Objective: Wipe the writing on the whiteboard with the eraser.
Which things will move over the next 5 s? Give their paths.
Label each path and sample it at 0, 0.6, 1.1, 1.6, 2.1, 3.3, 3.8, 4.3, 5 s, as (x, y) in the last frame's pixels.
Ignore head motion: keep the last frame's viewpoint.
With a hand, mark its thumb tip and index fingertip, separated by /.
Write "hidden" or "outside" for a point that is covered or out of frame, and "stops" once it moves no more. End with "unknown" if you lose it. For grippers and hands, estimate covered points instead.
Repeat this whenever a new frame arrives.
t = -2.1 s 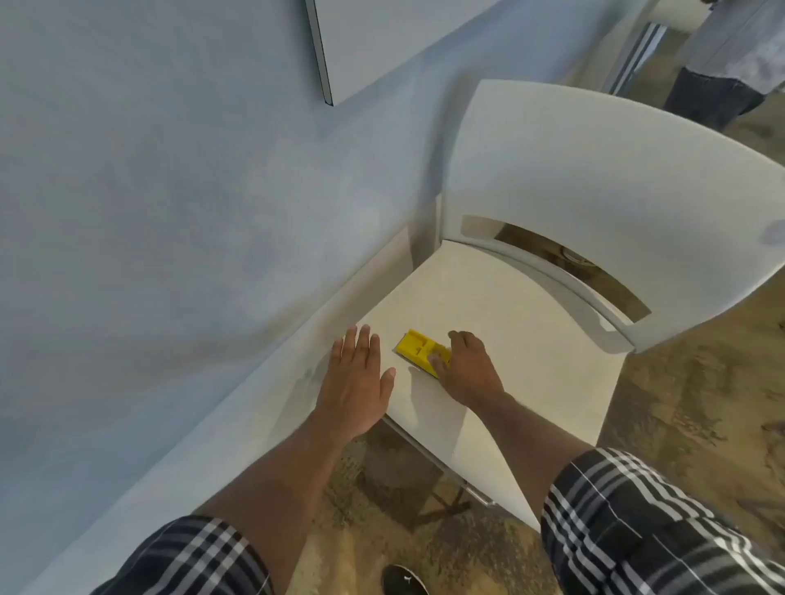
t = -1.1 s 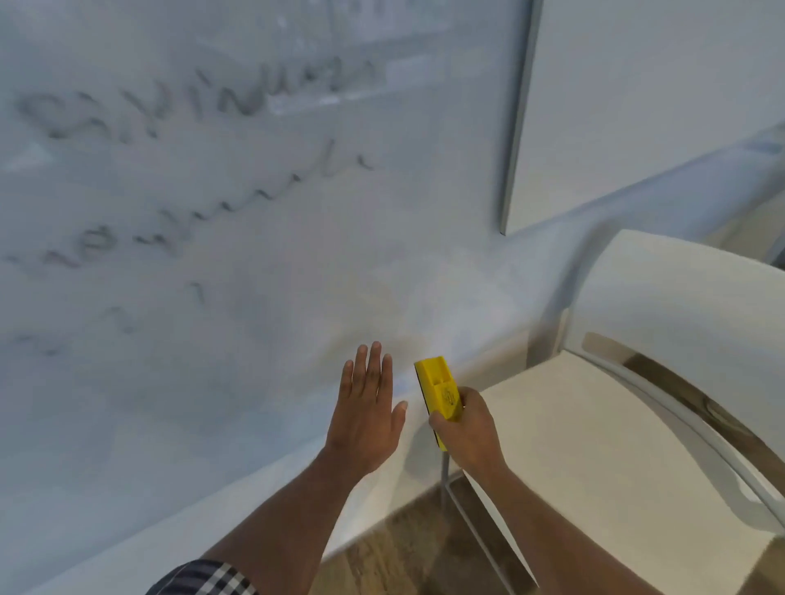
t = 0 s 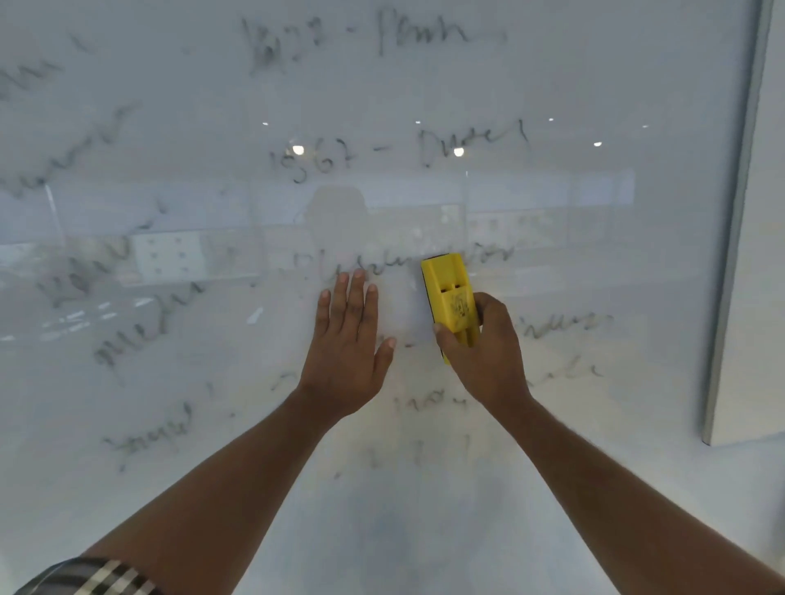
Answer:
yellow whiteboard eraser: (453, 305) (334, 129) (249, 18) (74, 3) outside (126, 37) outside outside outside
left hand: (382, 332)/(361, 283) (155, 212)/(105, 149) outside outside outside outside outside outside outside
right hand: (434, 322)/(461, 300) (322, 159)/(351, 112) (235, 48)/outside (84, 58)/outside (14, 95)/outside (139, 87)/(111, 26) outside outside (26, 117)/outside

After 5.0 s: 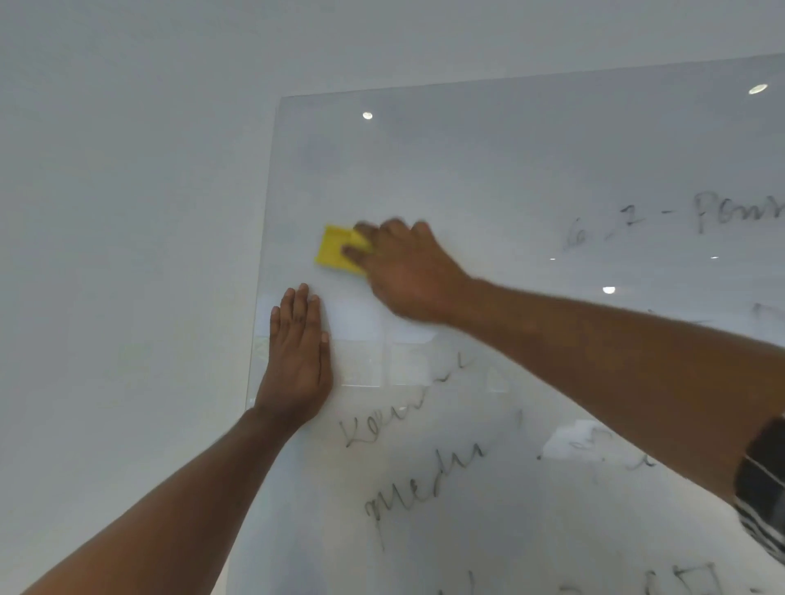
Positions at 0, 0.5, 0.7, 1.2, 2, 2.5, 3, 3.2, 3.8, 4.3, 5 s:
yellow whiteboard eraser: (361, 254) (416, 341) (377, 519) (378, 544) (490, 451) (551, 462) (609, 369) (653, 304) (588, 250) (704, 379) outside
left hand: (319, 337)/(309, 300) (316, 348)/(306, 308) (316, 351)/(307, 312) (308, 356)/(308, 318) (355, 349)/(343, 308) (443, 341)/(428, 297) (500, 325)/(480, 281) (515, 322)/(494, 278) (517, 324)/(487, 280) (557, 334)/(529, 288) (565, 335)/(538, 290)
right hand: (379, 283)/(352, 255) (431, 373)/(408, 333) (400, 532)/(367, 516) (406, 545)/(370, 532) (528, 456)/(491, 423) (585, 479)/(541, 450) (639, 407)/(609, 365) (699, 321)/(683, 274) (633, 257)/(605, 216) (743, 408)/(699, 371) outside

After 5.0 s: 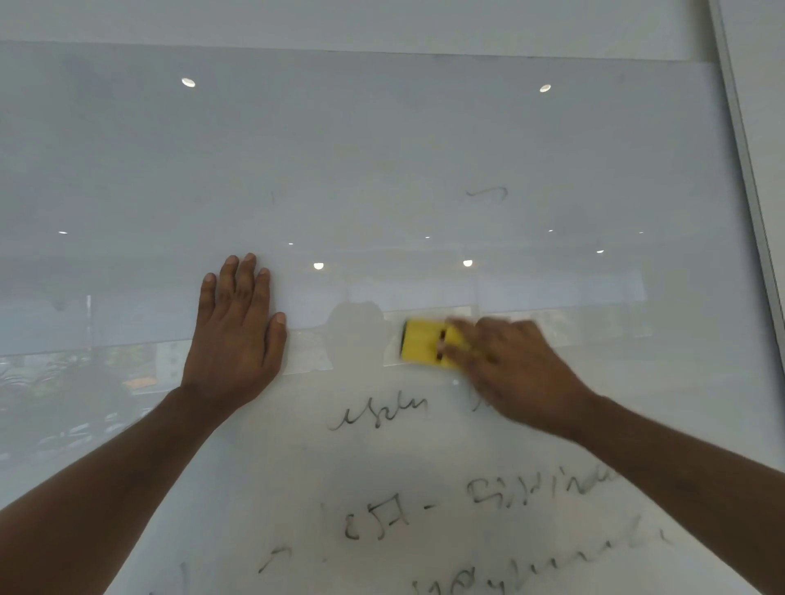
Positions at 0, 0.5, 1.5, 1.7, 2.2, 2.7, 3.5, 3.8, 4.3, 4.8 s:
yellow whiteboard eraser: (450, 345) (346, 488) (585, 346) (488, 419) (507, 322) (369, 345) (226, 403) (159, 263) (39, 103) (222, 364)
left hand: (274, 314)/(256, 271) (273, 314)/(255, 272) (272, 314)/(255, 273) (273, 316)/(256, 274) (291, 337)/(287, 294) (345, 350)/(350, 314) (204, 421)/(201, 377) (127, 269)/(105, 234) (54, 117)/outside (210, 400)/(203, 352)
right hand: (481, 346)/(458, 313) (376, 493)/(337, 484) (573, 371)/(589, 336) (499, 461)/(490, 416) (488, 361)/(497, 317) (351, 379)/(361, 289) (393, 329)/(396, 296) stops

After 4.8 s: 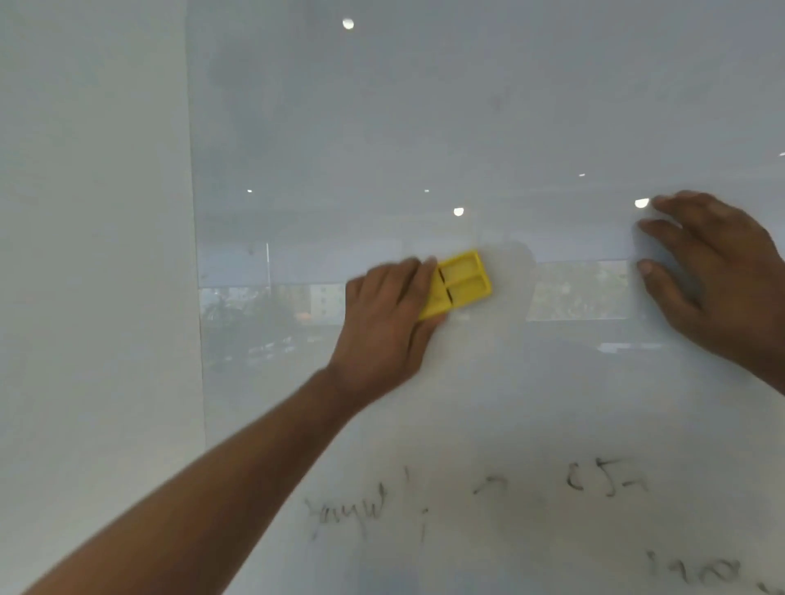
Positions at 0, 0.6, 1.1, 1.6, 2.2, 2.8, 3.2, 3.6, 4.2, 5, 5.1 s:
yellow whiteboard eraser: (444, 288) (301, 363) hidden hidden (462, 569) (514, 561) (582, 531) (553, 518) (511, 525) outside outside
left hand: (434, 322)/(423, 275) (302, 401)/(275, 366) unknown
right hand: (649, 255)/(655, 218) (606, 264)/(616, 220) unknown

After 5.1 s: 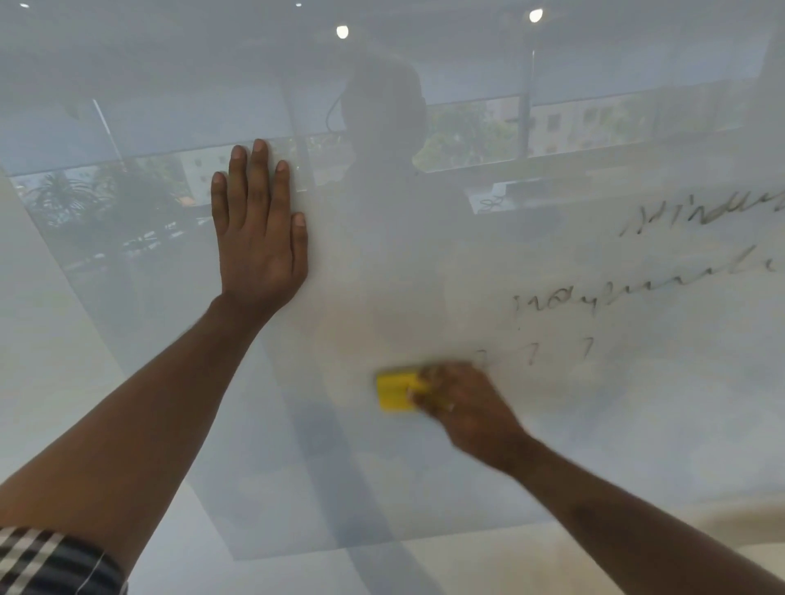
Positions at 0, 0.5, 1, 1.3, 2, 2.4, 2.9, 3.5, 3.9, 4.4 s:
yellow whiteboard eraser: (420, 388) (478, 425) (559, 317) (592, 319) (677, 220) (662, 317) outside outside (636, 207) (518, 232)
left hand: (290, 212)/(273, 158) (292, 211)/(274, 157) (410, 200)/(400, 144) (440, 180)/(432, 124) (502, 152)/(490, 99) (506, 153)/(499, 100) (500, 158)/(493, 102) (504, 156)/(497, 102) (486, 162)/(473, 110) (380, 141)/(349, 83)
right hand: (437, 390)/(412, 387) (504, 415)/(473, 413) (572, 333)/(565, 311) (618, 312)/(605, 294) (698, 238)/(690, 209) (681, 330)/(671, 305) (781, 288)/outside outside (678, 200)/(666, 172) (545, 237)/(512, 224)

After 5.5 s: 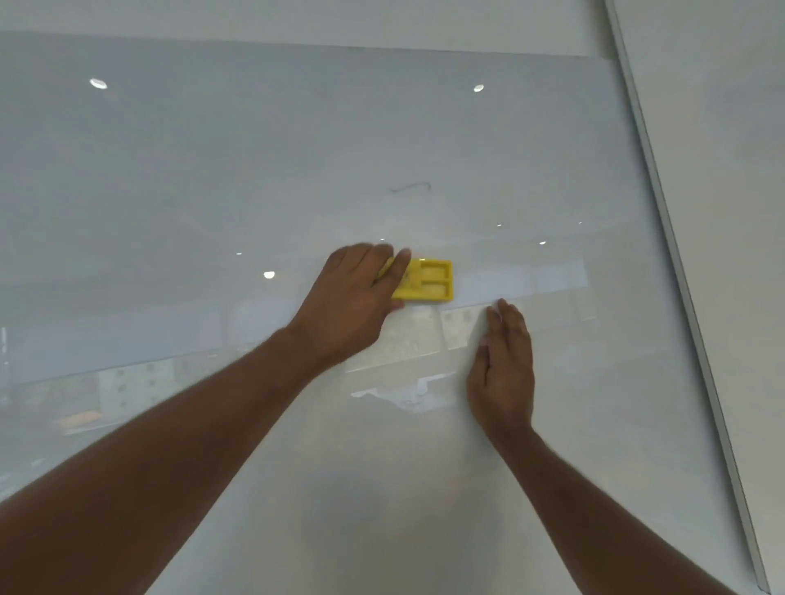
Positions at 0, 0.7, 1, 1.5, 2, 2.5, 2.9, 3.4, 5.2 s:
yellow whiteboard eraser: (411, 280) (443, 272) (322, 422) (257, 497) (98, 392) (259, 447) outside (189, 236) outside
left hand: (396, 291)/(396, 246) (426, 291)/(420, 244) (280, 429)/(263, 385) (234, 529)/(223, 488) (98, 441)/(46, 402) (231, 473)/(227, 425) (1, 217)/outside (168, 268)/(148, 211) outside
right hand: (493, 342)/(498, 310) (491, 347)/(494, 315) (494, 354)/(492, 317) (498, 354)/(495, 312) (495, 354)/(495, 314) (330, 359)/(336, 320) (334, 360)/(345, 322) (334, 360)/(345, 320) (351, 367)/(354, 317)

